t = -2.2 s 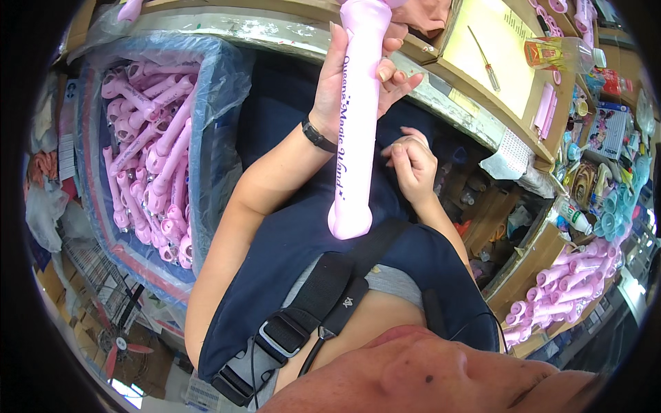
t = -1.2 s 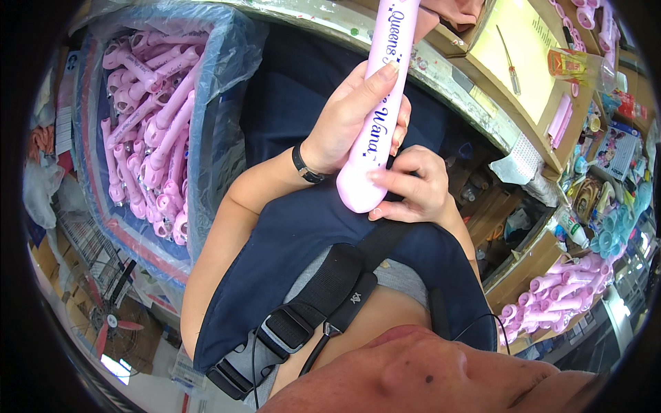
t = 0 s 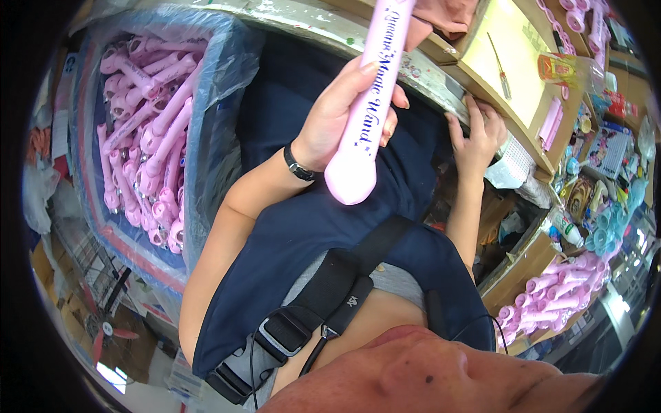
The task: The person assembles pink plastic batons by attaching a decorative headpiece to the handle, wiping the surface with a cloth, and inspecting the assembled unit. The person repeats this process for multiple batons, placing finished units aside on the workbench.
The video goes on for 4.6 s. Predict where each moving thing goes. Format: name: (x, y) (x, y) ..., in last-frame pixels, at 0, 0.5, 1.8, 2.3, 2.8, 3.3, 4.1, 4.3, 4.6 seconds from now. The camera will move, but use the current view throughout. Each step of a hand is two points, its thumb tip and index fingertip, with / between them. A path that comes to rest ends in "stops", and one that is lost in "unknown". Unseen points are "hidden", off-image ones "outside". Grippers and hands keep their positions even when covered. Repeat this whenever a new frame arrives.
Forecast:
pink toy magic wand: (381, 62) (385, 66) (380, 68) (380, 61) (375, 39) (367, 26) (373, 27) stops
small metal blade tool: hidden (401, 174) (388, 176) (452, 96) hidden hidden hidden hidden hidden
left hand: (367, 64)/(393, 63) (377, 67)/(397, 67) (371, 61)/(390, 69) (366, 60)/(390, 69) (346, 58)/(383, 69) (319, 46)/(378, 49) (330, 135)/(359, 76) stops
right hand: (449, 115)/(468, 99) (404, 176)/(416, 168) (389, 170)/(405, 164) (451, 103)/(463, 102) (395, 217)/(369, 196) (508, 180)/(517, 178) (506, 170)/(513, 170) stops

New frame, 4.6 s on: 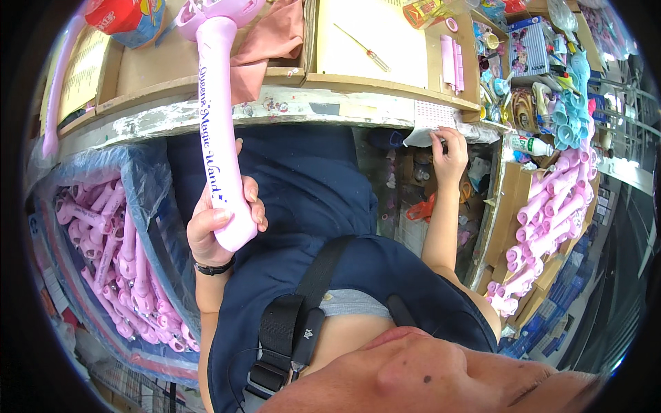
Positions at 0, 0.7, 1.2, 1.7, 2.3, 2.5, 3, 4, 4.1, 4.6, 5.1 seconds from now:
pink toy magic wand: (217, 101) (216, 103) (232, 103) (218, 107) (226, 100) (227, 104) (217, 113) (233, 111) (233, 111) stops
left hand: (222, 216)/(239, 143) (223, 211)/(242, 142) (217, 166)/(258, 151) (204, 166)/(256, 137) (215, 161)/(260, 147) (216, 162)/(258, 155) (205, 164)/(252, 146) (228, 167)/(254, 151) (228, 168)/(254, 154) (231, 168)/(249, 142) (227, 164)/(250, 139)
right hand: (433, 133)/(439, 131) (434, 137)/(441, 138) (289, 175)/(282, 176) (288, 159)/(280, 159) (266, 155)/(260, 153) (259, 138)/(260, 137) (291, 129)/(292, 123) (298, 170)/(295, 167) (296, 172)/(293, 170) (270, 198)/(270, 193) (265, 203)/(266, 189)

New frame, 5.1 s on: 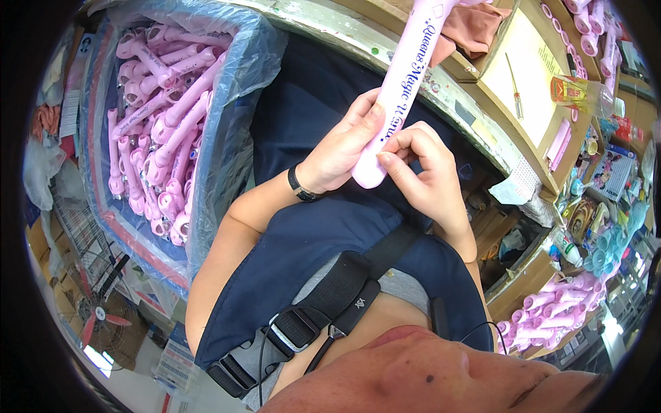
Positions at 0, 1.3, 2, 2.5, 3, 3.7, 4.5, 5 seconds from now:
pink toy magic wand: (411, 60) (396, 43) (594, 338) (614, 295) hidden hidden hidden hidden
pink toy magic wand: (150, 59) (150, 59) (150, 59) (150, 59) (150, 59) (150, 59) (102, 89) (397, 39)
salmon wiping cloth: (470, 29) (470, 29) (470, 29) (470, 29) (470, 29) (470, 29) (470, 29) (521, 28)
left hand: (373, 99)/(393, 92) (382, 117)/(396, 100) (379, 123)/(392, 111) (391, 137)/(398, 125) (402, 158)/(410, 146) (157, 94)/(162, 89) (138, 129)/(140, 112) (339, 161)/(352, 99)
right hand: (381, 156)/(390, 145) (406, 135)/(386, 131) (579, 323)/(579, 316) (610, 293)/(606, 290) (604, 279)/(601, 272) (593, 153)/(606, 140) (493, 32)/(499, 21) (529, 39)/(528, 35)

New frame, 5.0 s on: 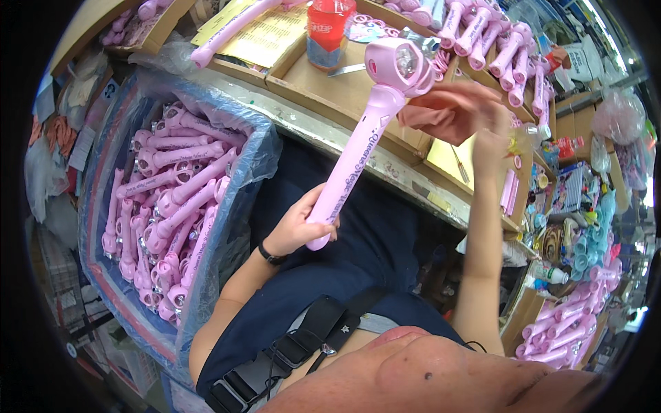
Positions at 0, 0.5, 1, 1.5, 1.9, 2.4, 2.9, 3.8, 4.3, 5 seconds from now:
pink toy magic wand: (365, 139) (367, 152) (406, 150) (406, 152) (417, 170) (407, 159) (411, 125) (284, 158) (319, 182) (355, 189)
salmon wiping cloth: (451, 110) (426, 167) (405, 129) (385, 155) (398, 158) (410, 137) (351, 199) (361, 248) (395, 190) (415, 178)
left hand: (330, 230)/(336, 187) (351, 225)/(353, 189) (359, 230)/(361, 183) (352, 227)/(356, 185) (347, 247)/(370, 217) (352, 203)/(353, 174) (343, 194)/(331, 153) (202, 151)/(272, 89) (316, 130)/(344, 131) (365, 200)/(345, 137)
right hand: (456, 117)/(456, 114) (375, 102)/(371, 87) (437, 106)/(416, 106) (410, 134)/(397, 128) (448, 149)/(430, 124) (438, 117)/(430, 109) (343, 195)/(347, 189) (371, 213)/(347, 225) (407, 186)/(395, 159) (403, 131)/(387, 127)

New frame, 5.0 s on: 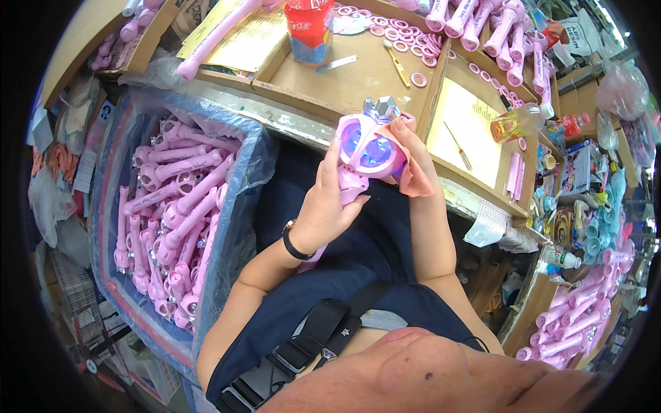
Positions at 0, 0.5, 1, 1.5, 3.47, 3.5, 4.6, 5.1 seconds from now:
pink toy magic wand: (349, 188) (354, 190) (364, 206) (361, 200) (344, 177) (339, 176) (338, 153) (348, 156)
salmon wiping cloth: (413, 170) (397, 168) (370, 134) (424, 186) (400, 166) (390, 172) (338, 245) (334, 244)
left hand: (362, 198)/(334, 135) (365, 197)/(339, 140) (380, 221)/(363, 149) (369, 220)/(358, 166) (355, 207)/(358, 174) (348, 201)/(355, 170) (364, 171)/(331, 129) (368, 179)/(327, 130)
right hand: (395, 123)/(380, 119) (394, 131)/(390, 119) (440, 157)/(396, 119) (425, 151)/(417, 124) (385, 170)/(375, 158) (385, 174)/(374, 164) (376, 225)/(339, 212) (342, 241)/(335, 218)

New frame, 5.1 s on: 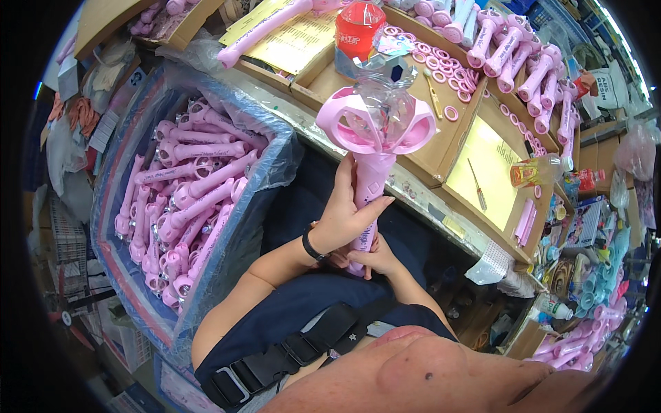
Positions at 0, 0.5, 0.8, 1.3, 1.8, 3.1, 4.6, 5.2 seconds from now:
pink toy magic wand: (372, 176) (325, 157) (309, 158) (323, 161) (305, 162) (359, 202) (339, 196) (333, 190)
salmon wiping cloth: (341, 258) (339, 242) (352, 243) (351, 250) (351, 251) (430, 115) stops
small metal blade tool: hidden hidden hidden hidden hidden hidden (409, 196) (423, 208)
left hand: (389, 203)/(357, 147) (277, 116)/(320, 109) (254, 107)/(286, 100) (229, 129)/(290, 93) (240, 126)/(285, 103) (379, 204)/(374, 155) (334, 144)/(361, 148) (316, 133)/(364, 149)
right hand: (349, 257)/(346, 233) (379, 233)/(353, 213) (385, 233)/(363, 218) (381, 239)/(361, 220) (375, 234)/(356, 219) (409, 176)/(438, 138) (414, 205)/(419, 197) (424, 213)/(432, 203)

